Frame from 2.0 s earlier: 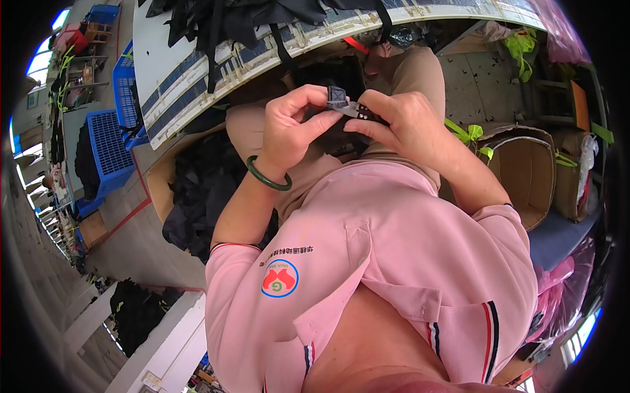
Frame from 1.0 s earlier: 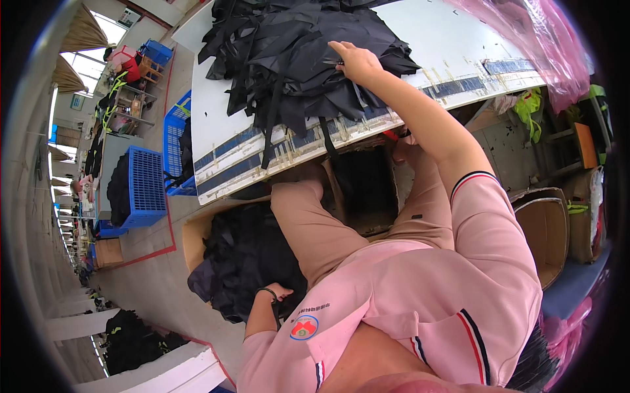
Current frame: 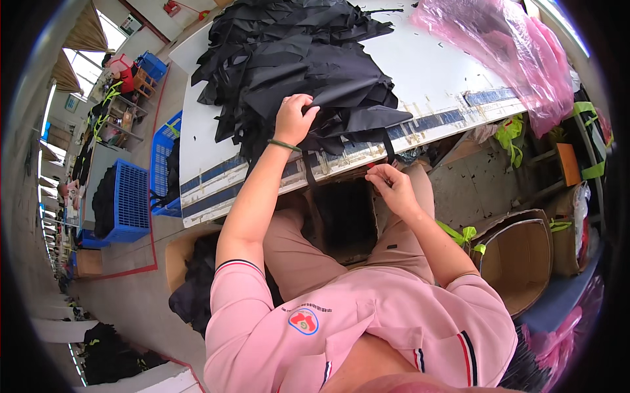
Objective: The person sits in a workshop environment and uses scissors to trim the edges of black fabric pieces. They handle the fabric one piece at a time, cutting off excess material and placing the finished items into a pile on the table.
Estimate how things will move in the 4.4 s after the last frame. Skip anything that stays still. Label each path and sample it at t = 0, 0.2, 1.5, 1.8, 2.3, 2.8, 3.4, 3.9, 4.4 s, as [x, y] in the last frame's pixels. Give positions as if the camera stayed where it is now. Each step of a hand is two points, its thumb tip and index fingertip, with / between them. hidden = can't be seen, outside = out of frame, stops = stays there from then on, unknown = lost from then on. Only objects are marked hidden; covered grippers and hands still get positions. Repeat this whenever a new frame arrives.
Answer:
small thread snips: [382, 177] [381, 149] [369, 205] [357, 218] [355, 220] [365, 201] [357, 195] [363, 191] [344, 223]
black fabric piece with strap: [320, 90] [330, 119] [332, 226] [330, 232] [329, 249] [345, 229] [345, 233] [338, 225] [334, 216]
left hand: [315, 107]/[311, 104] [286, 140]/[298, 125] [336, 228]/[330, 212] [336, 232]/[328, 212] [328, 226]/[338, 218] [344, 232]/[339, 213] [334, 224]/[330, 213] [327, 221]/[320, 216] [331, 221]/[324, 217]
right hand: [371, 177]/[372, 173] [369, 151]/[373, 132] [342, 220]/[351, 215] [344, 228]/[342, 207] [337, 242]/[341, 238] [346, 212]/[348, 208] [345, 209]/[344, 211] [352, 203]/[355, 191] [337, 233]/[345, 233]

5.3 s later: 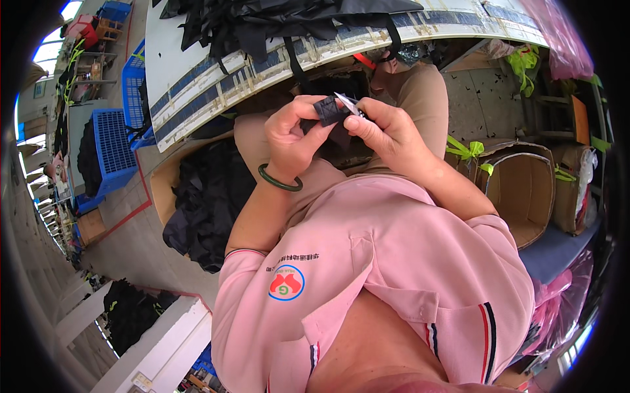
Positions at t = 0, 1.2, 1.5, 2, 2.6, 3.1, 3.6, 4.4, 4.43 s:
small thread snips: [353, 108] [365, 132] [367, 143] [365, 150] [371, 134] [360, 120] [363, 122] stops
black fabric piece with strap: [333, 120] [336, 158] [324, 173] [325, 183] [329, 178] [343, 135] [346, 140] stops
left hand: [333, 122]/[327, 114] [332, 150]/[336, 140] [325, 161]/[332, 153] [326, 170]/[338, 166] [338, 163]/[346, 156] [338, 124]/[340, 112] [341, 128]/[340, 118] stops
right hand: [345, 122]/[357, 129] [363, 155]/[380, 140] [368, 168]/[378, 147] [368, 173]/[371, 153] [369, 156]/[383, 140] [353, 142]/[373, 121] [359, 144]/[377, 131] [359, 143]/[380, 128] [360, 141]/[381, 127]

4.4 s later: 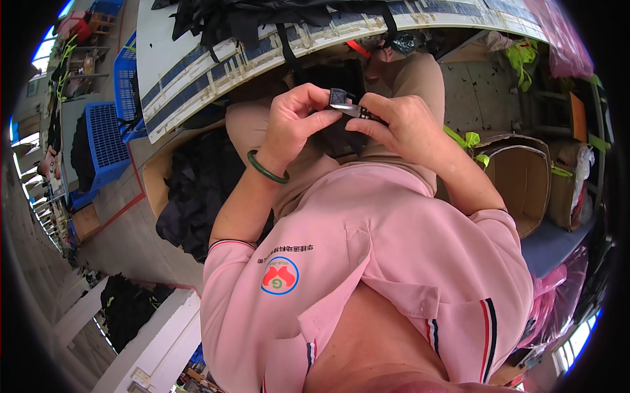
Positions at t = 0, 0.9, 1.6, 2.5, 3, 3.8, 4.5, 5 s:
small thread snips: [358, 112] outside [382, 160] [400, 30] [333, 39] [373, 33] [379, 58] [386, 50]
black fabric piece with strap: [341, 128] [232, 211] hidden hidden hidden hidden hidden hidden
black fabric piece with strap: hidden outside [305, 68] [335, 84] [314, 81] [329, 127] [304, 78] [304, 97]
left hand: [333, 114]/[335, 104] [247, 227]/[241, 230] [257, 29]/[272, 22] [281, 87]/[278, 76] [325, 85]/[326, 72] [321, 137]/[327, 115] [284, 79]/[282, 51] [238, 77]/[223, 60]
right hand: [353, 128]/[375, 114] outside [378, 178]/[381, 170] [362, 39]/[364, 27] [308, 56]/[300, 36] [347, 49]/[350, 45] [351, 90]/[344, 76] [348, 66]/[362, 66]

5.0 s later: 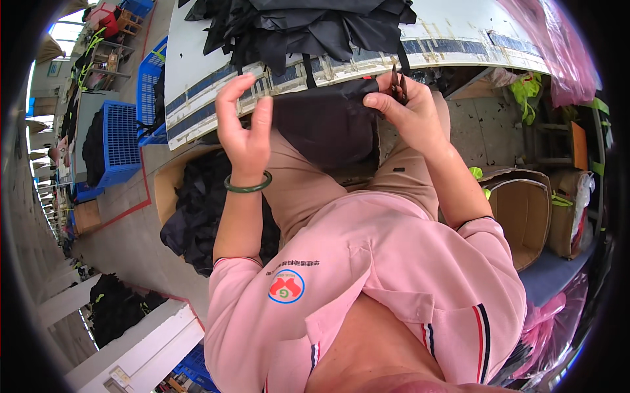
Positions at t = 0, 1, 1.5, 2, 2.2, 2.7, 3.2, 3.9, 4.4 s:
small thread snips: [398, 86] [392, 112] [390, 104] [375, 92] [376, 93] [372, 90] [354, 122] stops
black fabric piece with strap: [325, 123] [329, 145] [353, 142] [354, 128] [353, 133] [351, 135] [340, 111] [343, 111] [342, 117]
left hand: [269, 99]/[257, 82] [314, 127]/[318, 119] [346, 120]/[342, 100] [346, 124]/[342, 115] [344, 124]/[339, 115] [339, 131]/[333, 125] [330, 118]/[326, 108] [338, 122]/[332, 114] [339, 123]/[334, 115]
right hand: [365, 99]/[376, 100] [367, 138]/[370, 130] [360, 118]/[362, 106] [353, 105]/[351, 101] [355, 107]/[353, 111] [356, 111]/[353, 107] [349, 136]/[353, 146] [343, 138]/[357, 141] [347, 136]/[365, 142]

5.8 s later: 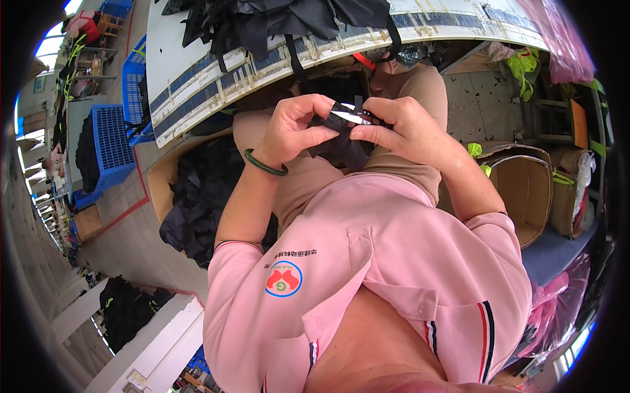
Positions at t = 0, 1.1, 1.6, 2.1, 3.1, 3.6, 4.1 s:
small thread snips: [358, 117] [360, 144] [356, 150] [361, 125] [359, 120] [384, 80] hidden
black fabric piece with strap: [343, 140] [321, 180] [322, 182] [338, 142] [347, 140] [289, 126] [250, 220]
left hand: [332, 136]/[337, 122] [319, 157]/[334, 153] [326, 165]/[339, 162] [333, 126]/[340, 116] [340, 125]/[343, 114] [268, 128]/[265, 124] [263, 230]/[258, 231]
right hand: [356, 136]/[377, 127] [363, 166]/[372, 146] [362, 170]/[375, 150] [359, 145]/[379, 129] [354, 139]/[377, 126] [378, 96]/[392, 86] outside

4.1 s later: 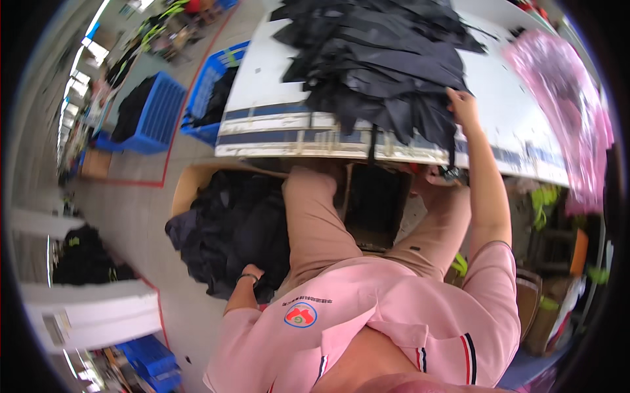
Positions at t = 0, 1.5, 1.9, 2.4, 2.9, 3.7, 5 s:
small thread snips: hidden [404, 193] [473, 177] [453, 180] [447, 176] [454, 189] [448, 177]
black fabric piece with strap: [408, 84] [348, 194] [397, 178] [373, 179] [379, 171] [404, 179] [406, 204]
left hand: [264, 269]/[258, 268] [351, 151]/[369, 133] [387, 149]/[407, 136] [337, 134]/[362, 130] [346, 145]/[353, 129] [408, 191]/[408, 164] [406, 193]/[407, 172]
right hand: [451, 90]/[453, 100] [405, 198]/[407, 182] [450, 175]/[448, 163] [433, 178]/[427, 173] [414, 177]/[425, 182] [418, 183]/[431, 183] [422, 181]/[425, 177]

